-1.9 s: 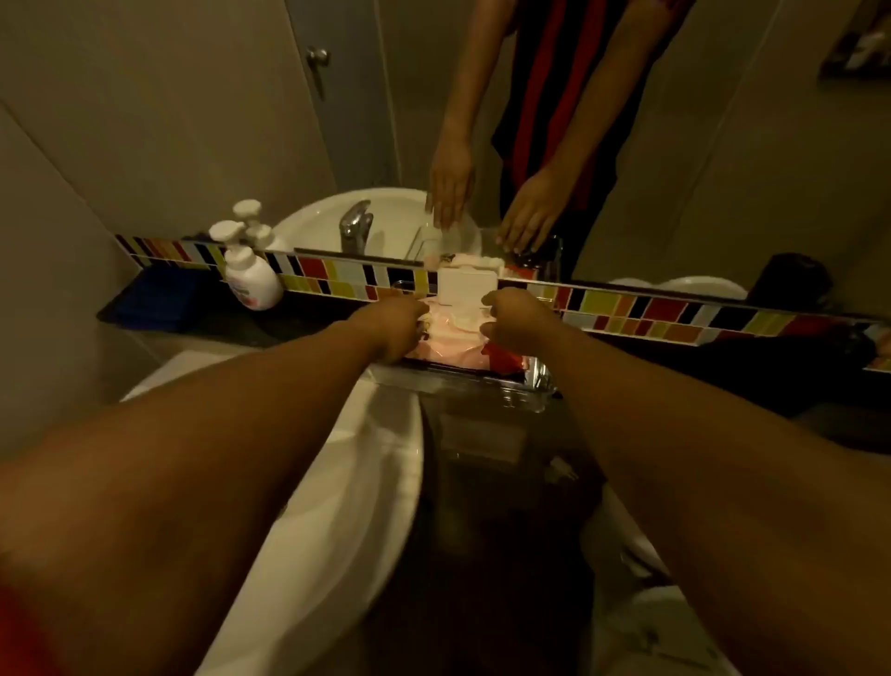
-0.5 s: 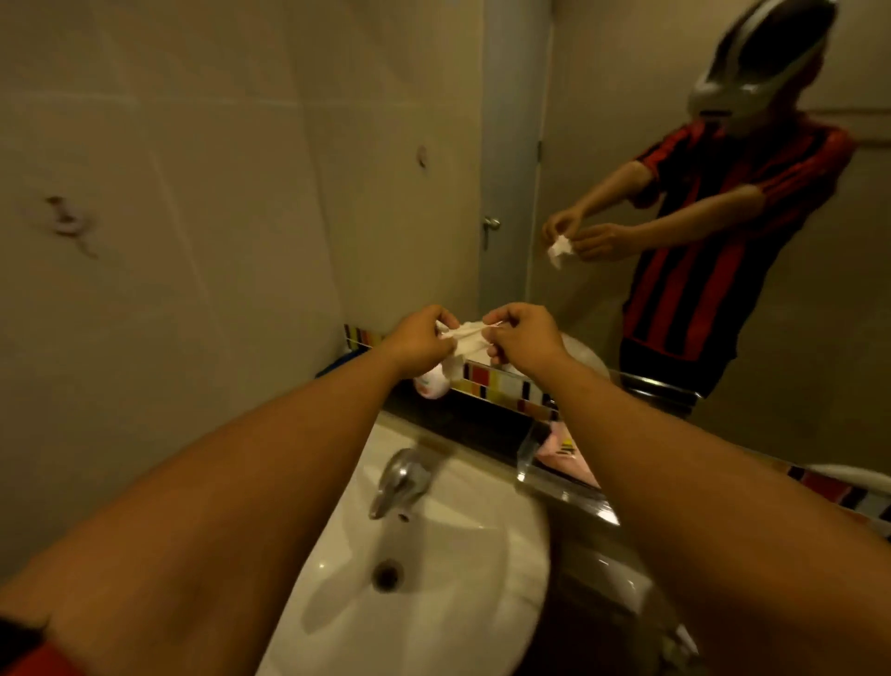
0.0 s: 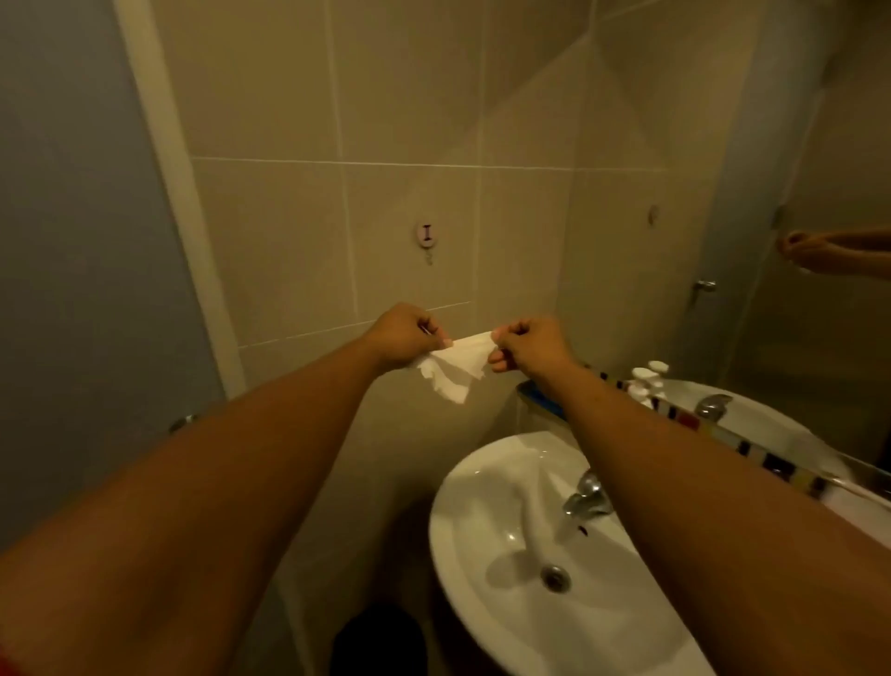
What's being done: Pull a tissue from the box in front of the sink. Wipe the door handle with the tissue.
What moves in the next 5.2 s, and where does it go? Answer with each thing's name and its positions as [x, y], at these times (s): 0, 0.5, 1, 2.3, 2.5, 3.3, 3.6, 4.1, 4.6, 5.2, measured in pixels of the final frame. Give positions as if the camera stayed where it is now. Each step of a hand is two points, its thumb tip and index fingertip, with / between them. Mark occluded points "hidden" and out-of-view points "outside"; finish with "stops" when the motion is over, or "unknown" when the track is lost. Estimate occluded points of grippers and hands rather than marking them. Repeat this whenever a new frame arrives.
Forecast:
white tissue: [458, 364] [274, 400] [218, 426] [183, 470] [189, 463] [189, 443] [170, 451] [177, 442] [184, 439] [189, 438]
left hand: [448, 347]/[444, 349] [251, 409]/[250, 398] [199, 411]/[198, 412] [171, 446]/[167, 463] [172, 436]/[167, 456] [166, 430]/[143, 450] [122, 420]/[115, 432] [141, 401]/[161, 364] stops
right hand: [498, 338]/[495, 341] [325, 371]/[314, 360] [262, 432]/[259, 432] [195, 464]/[212, 461] [215, 445]/[219, 449] [218, 426]/[217, 422] [171, 442]/[191, 428] [179, 432]/[203, 427] stops

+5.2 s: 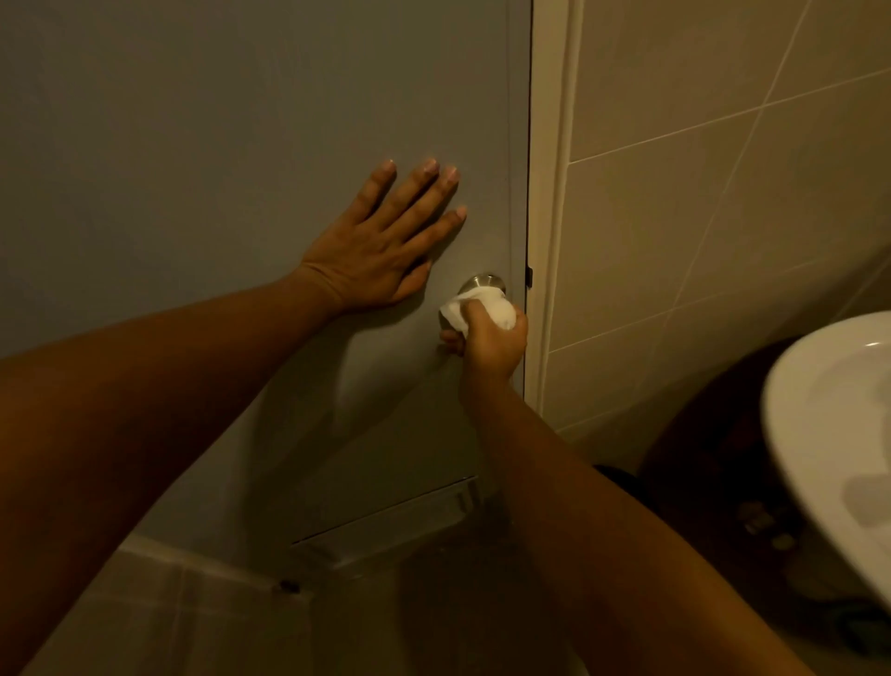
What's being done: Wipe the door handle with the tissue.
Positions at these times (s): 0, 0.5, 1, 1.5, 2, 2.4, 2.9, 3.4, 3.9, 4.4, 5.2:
white tissue: [479, 308] [480, 311] [480, 304] [479, 309] [484, 307] [476, 317] [478, 312] [498, 313] [524, 326] [494, 305] [496, 305]
left hand: [434, 254]/[462, 194] [435, 254]/[460, 193] [436, 254]/[462, 194] [435, 253]/[461, 193] [435, 253]/[461, 193] [434, 249]/[459, 190] [433, 249]/[458, 192] [465, 275]/[458, 229] [522, 299]/[505, 293] [516, 296]/[486, 298] [517, 298]/[503, 297]
right hand: [466, 302]/[493, 301] [483, 306]/[517, 289] [472, 299]/[481, 297] [464, 326]/[469, 311] [474, 299]/[487, 295] [472, 322]/[471, 305] [464, 325]/[473, 302] [491, 362]/[500, 288] [577, 294]/[555, 261] [540, 243]/[509, 209] [547, 230]/[508, 204]

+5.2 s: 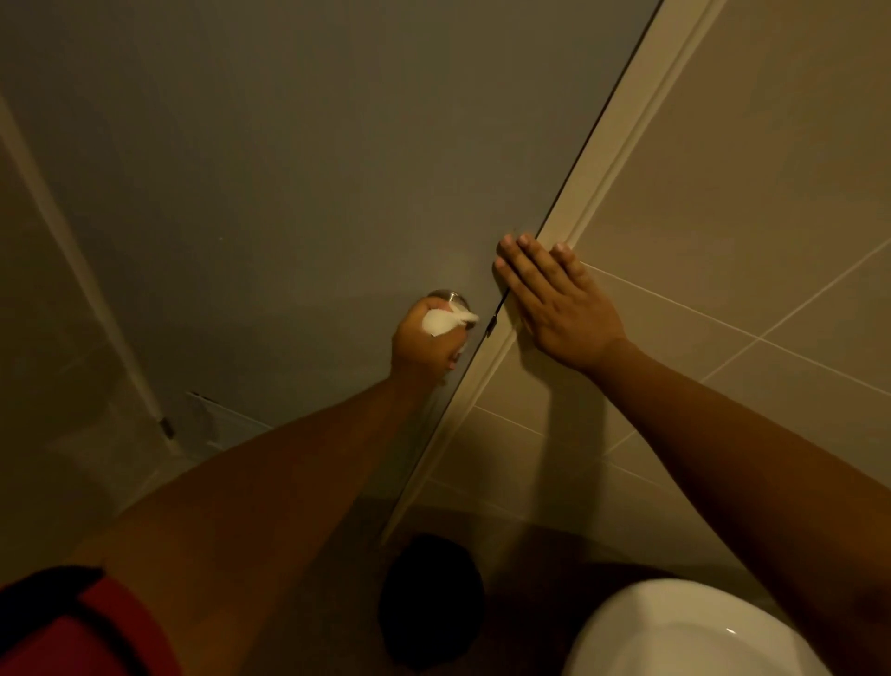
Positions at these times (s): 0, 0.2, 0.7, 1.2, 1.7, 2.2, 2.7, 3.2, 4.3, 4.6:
white tissue: [447, 321] [444, 319] [452, 331] [451, 332] [436, 329] [431, 336] [435, 331] [433, 331] [439, 327] [441, 324]
left hand: [466, 328]/[457, 319] [463, 327]/[449, 313] [461, 337]/[457, 322] [455, 344]/[457, 325] [419, 317]/[428, 307] [430, 328]/[428, 322] [426, 342]/[436, 310] [422, 341]/[429, 313] [425, 340]/[432, 312] [431, 344]/[441, 309]
right hand: [525, 296]/[506, 251] [522, 297]/[505, 251] [518, 299]/[504, 252] [519, 304]/[504, 253] [460, 332]/[460, 316] [459, 332]/[461, 325] [434, 337]/[451, 309] [433, 335]/[449, 309] [432, 337]/[448, 316] [432, 337]/[440, 330]

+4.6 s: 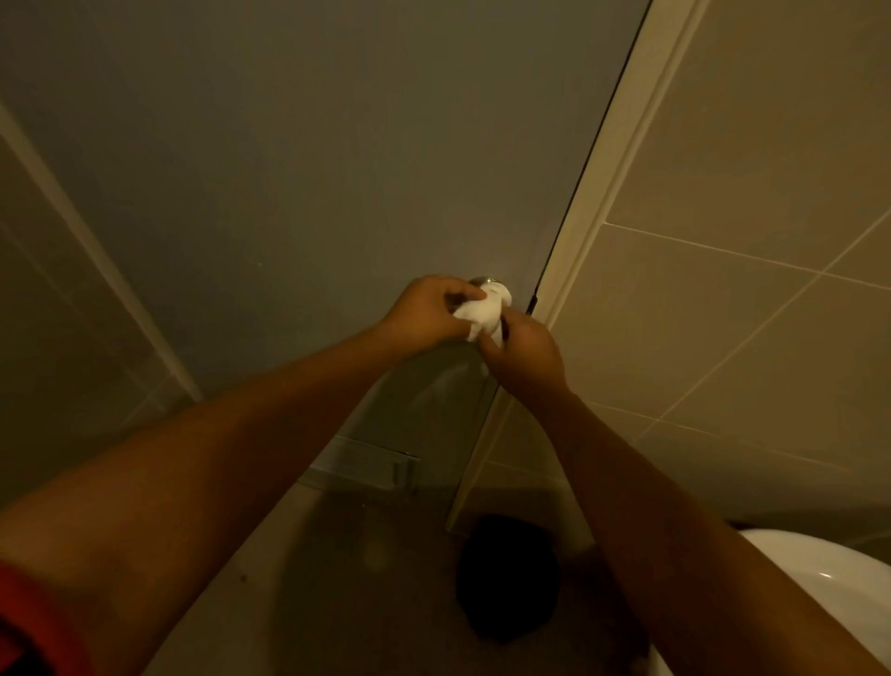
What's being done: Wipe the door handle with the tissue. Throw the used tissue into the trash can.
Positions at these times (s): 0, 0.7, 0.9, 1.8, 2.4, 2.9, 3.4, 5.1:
white tissue: [482, 311] [480, 315] [487, 312] [480, 316] [474, 316] [478, 318] [486, 375] [522, 555]
left hand: [475, 332]/[479, 297] [465, 337]/[468, 299] [465, 334]/[473, 295] [471, 332]/[477, 298] [471, 333]/[469, 311] [465, 328]/[465, 300] [465, 362]/[468, 360] [506, 533]/[503, 528]
right hand: [475, 325]/[481, 317] [478, 331]/[491, 313] [488, 335]/[515, 307] [481, 329]/[492, 304] [475, 329]/[482, 296] [486, 339]/[491, 329] [507, 381]/[505, 383] unknown

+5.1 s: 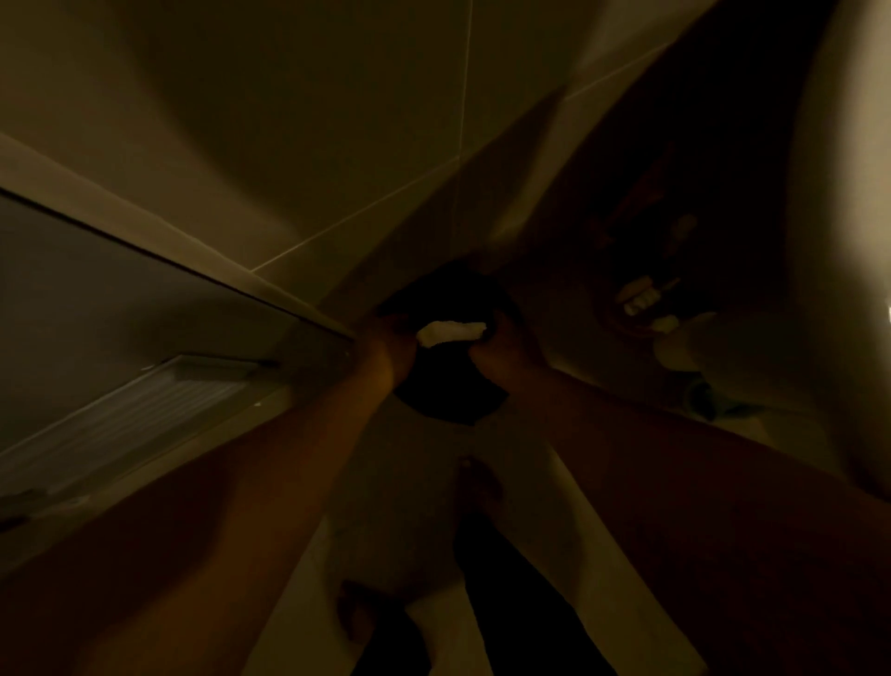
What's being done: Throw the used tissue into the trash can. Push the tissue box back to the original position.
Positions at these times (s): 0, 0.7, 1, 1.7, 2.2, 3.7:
white tissue: [450, 332] [452, 402] [452, 402] hidden hidden hidden
left hand: [404, 333]/[400, 323] [268, 82]/[265, 38] unknown

